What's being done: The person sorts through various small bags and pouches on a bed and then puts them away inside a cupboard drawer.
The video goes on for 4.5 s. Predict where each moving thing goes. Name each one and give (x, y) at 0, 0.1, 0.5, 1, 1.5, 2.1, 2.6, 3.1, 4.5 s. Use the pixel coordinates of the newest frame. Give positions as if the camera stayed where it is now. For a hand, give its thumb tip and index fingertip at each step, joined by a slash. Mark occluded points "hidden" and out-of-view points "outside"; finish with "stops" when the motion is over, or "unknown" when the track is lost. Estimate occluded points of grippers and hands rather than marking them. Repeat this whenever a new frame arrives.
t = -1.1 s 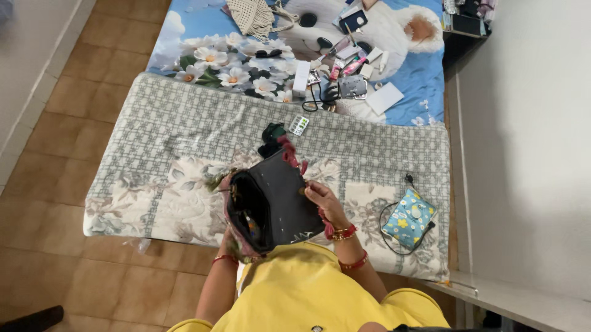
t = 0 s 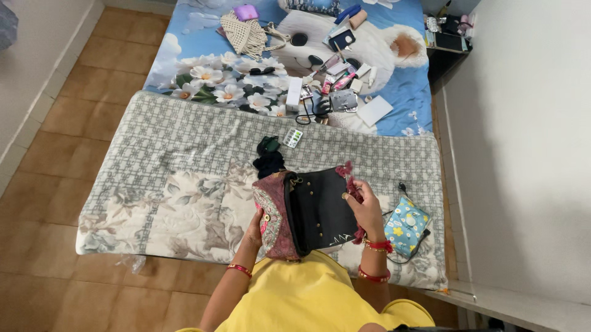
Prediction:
left hand: (262, 203)/(276, 203) (263, 202)/(276, 201) (272, 203)/(284, 205) (273, 203)/(284, 204) (277, 208)/(287, 207) (302, 210)/(301, 202) (305, 209)/(302, 201) (304, 215)/(301, 203) (302, 213)/(303, 209)
right hand: (345, 195)/(351, 187) (344, 194)/(349, 183) (314, 199)/(309, 183) (314, 208)/(308, 196) (324, 206)/(315, 194) (312, 207)/(315, 201) stops

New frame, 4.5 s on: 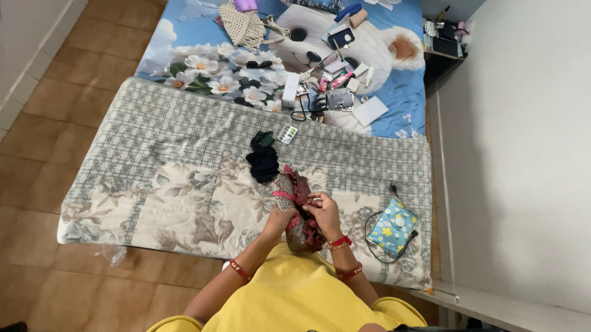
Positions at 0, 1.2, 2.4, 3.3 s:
maroon embroidered clutch purse: (299, 210) (296, 212) (273, 214) outside
left hand: (296, 211)/(297, 206) (286, 214)/(286, 208) (261, 215)/(270, 211) outside
right hand: (305, 207)/(308, 197) (313, 197)/(314, 190) (305, 252)/(287, 239) outside

